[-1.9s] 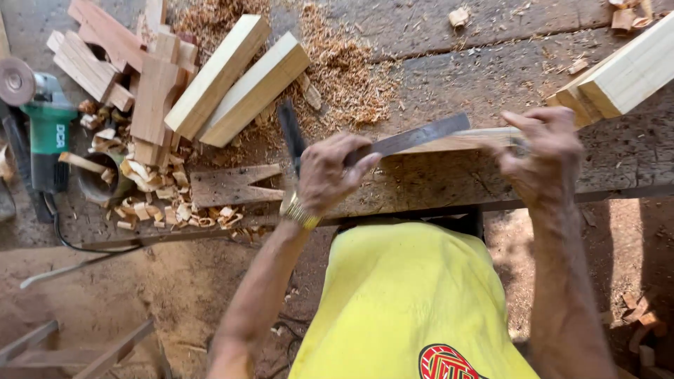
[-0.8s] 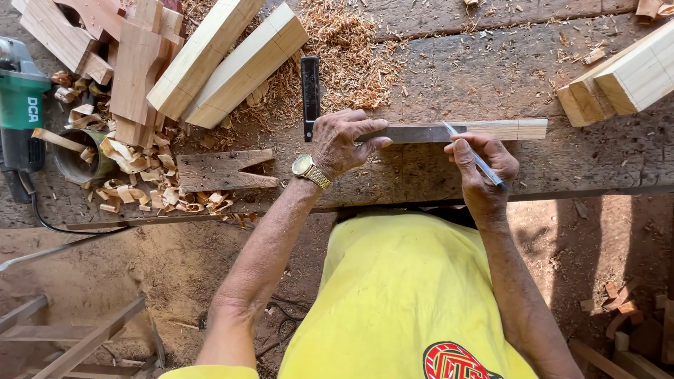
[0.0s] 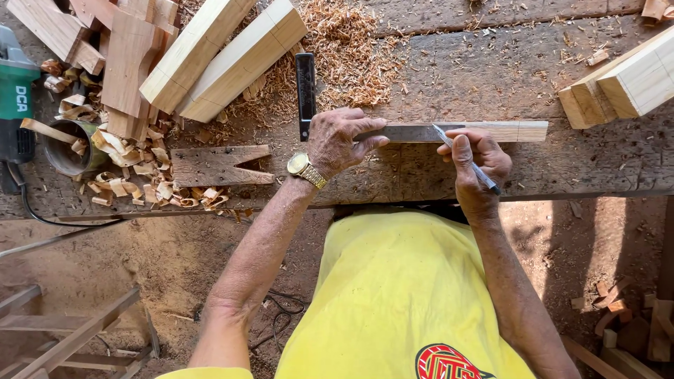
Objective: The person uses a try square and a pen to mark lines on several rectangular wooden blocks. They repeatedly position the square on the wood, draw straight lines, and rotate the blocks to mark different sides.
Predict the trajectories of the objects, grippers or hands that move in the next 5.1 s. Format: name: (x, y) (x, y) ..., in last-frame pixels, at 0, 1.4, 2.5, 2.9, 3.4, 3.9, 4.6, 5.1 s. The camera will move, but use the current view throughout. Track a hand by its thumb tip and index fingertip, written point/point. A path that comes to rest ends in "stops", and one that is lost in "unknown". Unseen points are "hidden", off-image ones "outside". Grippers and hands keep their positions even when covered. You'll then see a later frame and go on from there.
metal try square with black handle: (388, 133) (381, 136) (390, 59) (410, 98) (394, 80) (385, 69) stops
pen: (467, 160) (431, 169) (416, 214) (413, 190) (389, 174) (371, 162) (367, 161) (348, 177)
left hand: (384, 138)/(382, 127) (380, 140)/(374, 131) (372, 83)/(393, 91) (424, 210)/(400, 177) (395, 150)/(389, 146) (399, 143)/(395, 149) (398, 144)/(392, 149) (359, 155)/(363, 161)
right hand: (460, 134)/(449, 135) (406, 153)/(418, 156) (385, 207)/(390, 162) (393, 177)/(395, 151) (414, 160)/(408, 138) (396, 163)/(383, 133) stops

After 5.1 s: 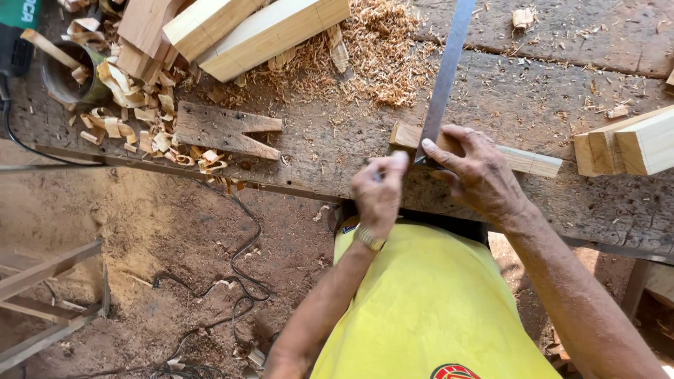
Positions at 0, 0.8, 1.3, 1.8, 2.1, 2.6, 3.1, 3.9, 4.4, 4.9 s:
metal try square with black handle: (445, 79) (448, 80) (453, 104) (521, 148) (437, 166) (428, 142) (428, 145) (426, 148) (425, 151) (428, 146)
pen: (379, 176) (406, 165) hidden hidden hidden hidden (398, 167) (396, 169) (389, 161) (422, 128)
reddish-tan wooden block: (477, 151) (477, 151) (477, 151) (474, 152) (468, 158) (480, 133) stops
left hand: (398, 158)/(398, 164) (416, 142)/(418, 152) (410, 150)/(406, 116) (421, 144)/(394, 142) (415, 152)/(387, 142) (415, 158)/(405, 178) (423, 154)/(416, 174) (420, 158)/(414, 172) (403, 143)/(407, 146) (426, 120)/(428, 115)
right hand: (432, 171)/(424, 146) (436, 173)/(426, 148) (480, 167)/(464, 150) (595, 132)/(620, 126) (474, 140)/(484, 125) (449, 111)/(449, 94) (439, 134)/(443, 110) (434, 138)/(442, 111) stops

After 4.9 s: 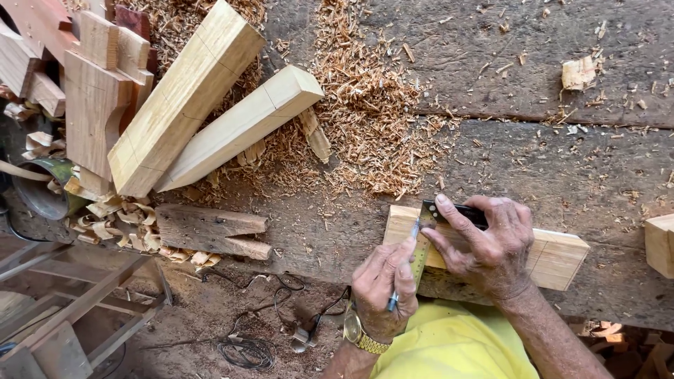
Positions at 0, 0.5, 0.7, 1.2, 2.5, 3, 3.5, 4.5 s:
metal try square with black handle: (421, 253) (423, 254) (498, 232) outside (530, 280) (529, 271) (527, 275) (534, 283)
pen: (403, 268) (383, 283) (311, 307) outside (542, 313) (532, 311) (533, 310) (548, 311)
left hand: (408, 262)/(414, 240) (409, 266)/(400, 260) (316, 299)/(346, 292) outside (514, 241)/(548, 219) (503, 240)/(543, 217) (502, 242)/(542, 219) (533, 266)/(549, 221)
right hand: (429, 229)/(439, 200) (443, 218)/(454, 185) (570, 216)/(612, 222) (475, 321)/(528, 344) (529, 279)/(546, 283) (521, 276)/(535, 281) (519, 274)/(533, 278) (523, 273)/(534, 275)

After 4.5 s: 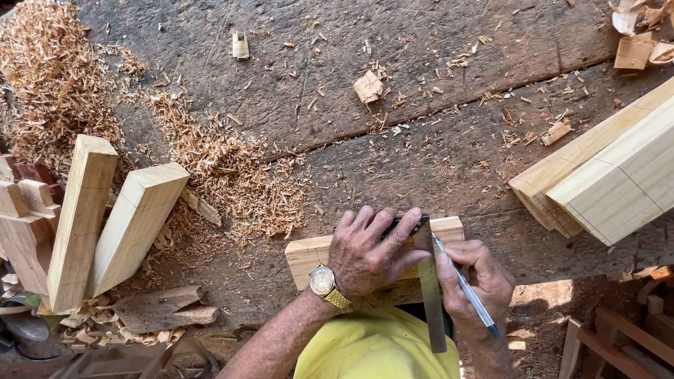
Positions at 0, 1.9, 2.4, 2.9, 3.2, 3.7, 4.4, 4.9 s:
metal try square with black handle: (428, 268) hidden (630, 330) (624, 351) (600, 346) outside (503, 341) outside
pen: (467, 286) hidden (593, 364) outside outside outside outside outside
reddish-tan wooden block: (375, 255) (285, 214) (200, 212) stops
pale yellow wooden block: (623, 168) (623, 168) (623, 168) (496, 233) (429, 291) (398, 246) (362, 275) (360, 271)
left hand: (429, 251)/(417, 210) (235, 281)/(213, 277) outside (454, 284)/(465, 231) (407, 371)/(410, 294) (380, 300)/(365, 255) outside outside

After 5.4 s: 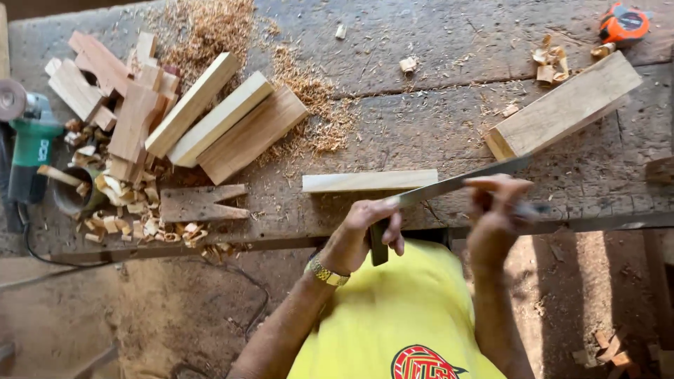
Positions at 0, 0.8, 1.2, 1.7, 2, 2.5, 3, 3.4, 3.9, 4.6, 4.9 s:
metal try square with black handle: (437, 188) (374, 181) (353, 179) (360, 185) (360, 181) stops
pen: (527, 210) (478, 201) (464, 206) (421, 214) stops
left hand: (395, 213)/(398, 234) (306, 164)/(318, 154) (356, 183)/(347, 174) (362, 186)/(351, 179) (363, 184)/(351, 177) stops
right hand: (510, 185)/(474, 186) (478, 183)/(464, 180) (449, 185)/(451, 181) (398, 201)/(405, 199) (398, 202)/(404, 201) (402, 202)/(406, 201) stops

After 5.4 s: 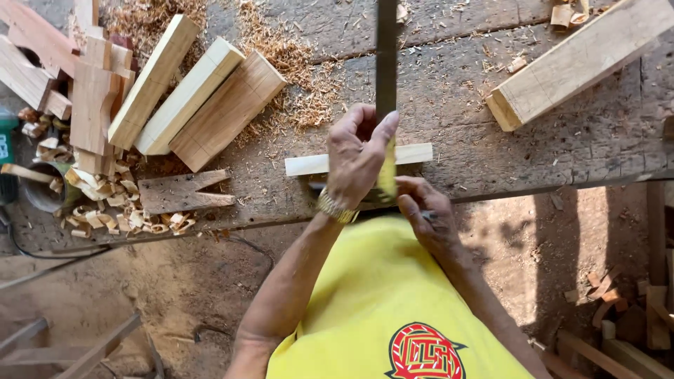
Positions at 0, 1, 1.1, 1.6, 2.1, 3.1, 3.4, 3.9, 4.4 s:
metal try square with black handle: (386, 105) (409, 108) (409, 107) (404, 107) (400, 107) (394, 137) (348, 128) (348, 132) (346, 143)
pen: (427, 215) (437, 177) (438, 175) (435, 179) (433, 184) (424, 158) (422, 152) (430, 157) (440, 163)
pale yellow wooden block: (359, 160) (359, 160) (359, 160) (359, 160) (359, 160) (359, 160) (376, 151) (414, 132) (414, 132)
left hand: (393, 118)/(388, 124) (385, 175)/(411, 154) (384, 175)/(411, 154) (377, 172)/(407, 155) (376, 175)/(404, 161) (381, 179)/(378, 154) (324, 169)/(328, 154) (337, 140)/(332, 131) (345, 147)/(337, 135)
right hand: (404, 198)/(394, 188) (415, 161)/(413, 161) (413, 161)/(412, 161) (456, 167)/(435, 173) (427, 167)/(422, 158) (449, 180)/(453, 166) (442, 146)/(421, 132) (489, 128)/(481, 133) (425, 152)/(416, 143)

